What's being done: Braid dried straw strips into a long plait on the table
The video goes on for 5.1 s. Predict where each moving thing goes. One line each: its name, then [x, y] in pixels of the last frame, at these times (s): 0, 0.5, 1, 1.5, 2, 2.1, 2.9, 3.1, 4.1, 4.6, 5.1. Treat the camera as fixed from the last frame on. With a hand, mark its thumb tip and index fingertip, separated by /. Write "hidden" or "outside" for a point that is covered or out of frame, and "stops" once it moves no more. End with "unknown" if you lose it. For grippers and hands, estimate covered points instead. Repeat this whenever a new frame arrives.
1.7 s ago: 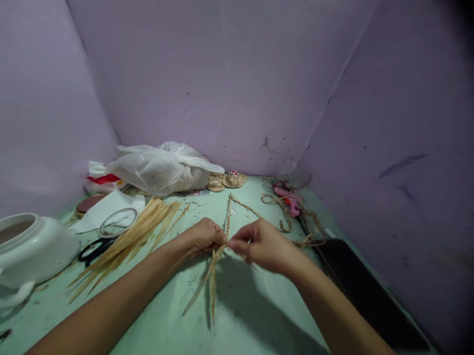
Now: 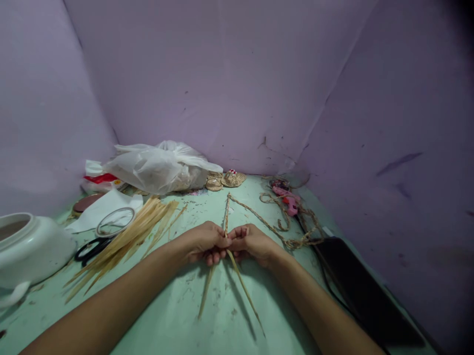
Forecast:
left hand: [232, 246]/[230, 249] [222, 249]/[223, 252] [222, 248]/[222, 250] [226, 248]/[225, 248] [221, 256]/[220, 260] [228, 265]/[228, 265] [227, 251]/[224, 254] [227, 251]/[224, 255] [224, 255]/[222, 255] [203, 243]/[203, 247] [160, 213]/[158, 212]
right hand: [227, 249]/[227, 245] [239, 250]/[233, 250] unknown

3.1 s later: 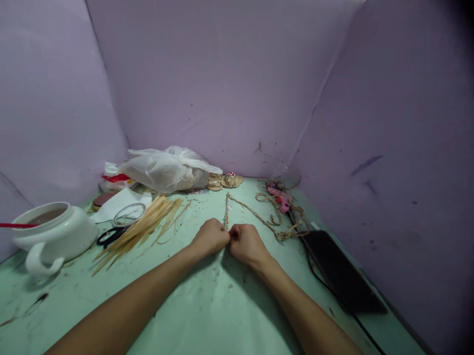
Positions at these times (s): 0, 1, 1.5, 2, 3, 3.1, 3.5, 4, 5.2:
left hand: [225, 239]/[223, 242] [223, 240]/[221, 240] [205, 230]/[205, 234] [168, 207]/[167, 207] [211, 242]/[211, 244] [217, 235]/[211, 242] [220, 230]/[220, 232] [213, 236]/[214, 238] [220, 233]/[216, 237]
right hand: [234, 241]/[228, 242] [224, 232]/[224, 242] stops

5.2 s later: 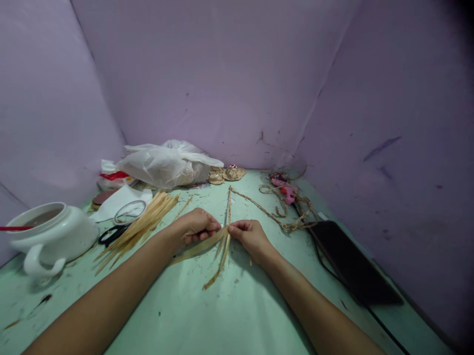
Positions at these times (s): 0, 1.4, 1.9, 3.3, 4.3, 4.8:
single dried straw strip: [199, 248] [202, 271] [238, 266] [261, 265] [272, 264] [277, 263]
left hand: [223, 227]/[219, 231] [225, 232]/[223, 234] [226, 233]/[226, 235] [234, 229]/[228, 233] [231, 233]/[229, 234] [231, 233]/[232, 234]
right hand: [227, 228]/[227, 233] [226, 228]/[226, 231] [228, 227]/[225, 230] [230, 227]/[235, 233] [235, 231]/[235, 235] [232, 243]/[230, 243]

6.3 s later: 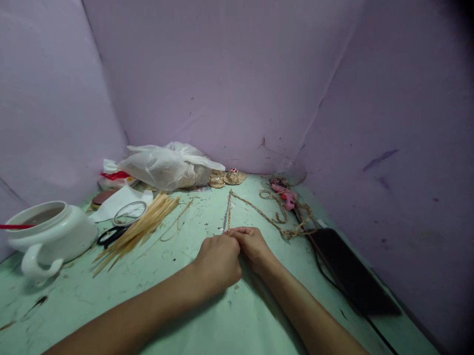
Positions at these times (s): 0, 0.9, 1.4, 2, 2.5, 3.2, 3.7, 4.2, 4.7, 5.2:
single dried straw strip: hidden [250, 279] [231, 278] [205, 277] [216, 289] [210, 281] [202, 282] [202, 278] [206, 281] [206, 285]
left hand: [232, 256]/[232, 256] [224, 242]/[222, 244] [228, 243]/[228, 246] [231, 241]/[228, 242] [223, 242]/[222, 247] [225, 229]/[225, 232] [231, 241]/[228, 247] [229, 245]/[227, 246] [229, 243]/[225, 242] [227, 247]/[226, 251]
right hand: [230, 237]/[226, 236] [235, 241]/[229, 247] [233, 253]/[230, 255] [235, 230]/[233, 236] [230, 239]/[233, 246] [229, 235]/[232, 243] [231, 242]/[229, 246] [241, 244]/[237, 248] [233, 236]/[234, 245] [229, 240]/[232, 247]

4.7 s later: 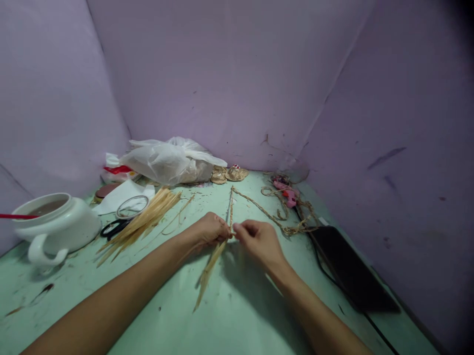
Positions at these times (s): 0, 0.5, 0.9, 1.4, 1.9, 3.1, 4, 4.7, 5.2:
single dried straw strip: [207, 274] [206, 277] [229, 278] [259, 279] hidden [223, 267] [226, 265] [256, 265] [285, 264]
left hand: [230, 237]/[226, 237] [228, 241]/[227, 246] [231, 247]/[232, 249] [233, 232]/[232, 239] [228, 243]/[227, 243] [229, 242]/[229, 244] [226, 249]/[224, 254] [236, 239]/[234, 244] [227, 244]/[229, 247]
right hand: [234, 231]/[234, 240] [230, 235]/[233, 242] [232, 238]/[230, 239] [229, 233]/[233, 242] [238, 243]/[233, 246] [230, 238]/[230, 246] [231, 241]/[230, 246] [230, 239]/[232, 245] [240, 246]/[238, 250]

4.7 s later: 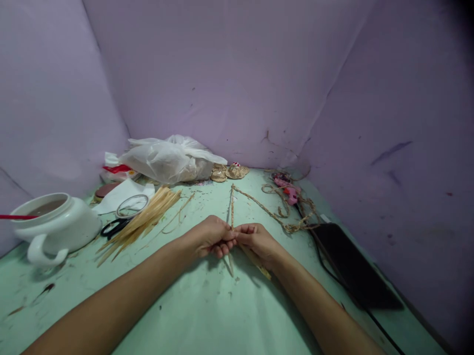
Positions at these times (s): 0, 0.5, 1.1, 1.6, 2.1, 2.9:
single dried straw strip: [257, 263] [286, 262] [209, 276] [214, 280] [209, 316] [212, 282]
left hand: [236, 237]/[234, 242] [227, 242]/[229, 245] [229, 242]/[230, 242] [227, 245]/[229, 249] [236, 261]/[235, 261] [228, 247]/[225, 249]
right hand: [230, 237]/[233, 243] [240, 244]/[239, 248] [236, 228]/[238, 240] [231, 239]/[231, 248] [233, 243]/[228, 243] [242, 249]/[234, 251]

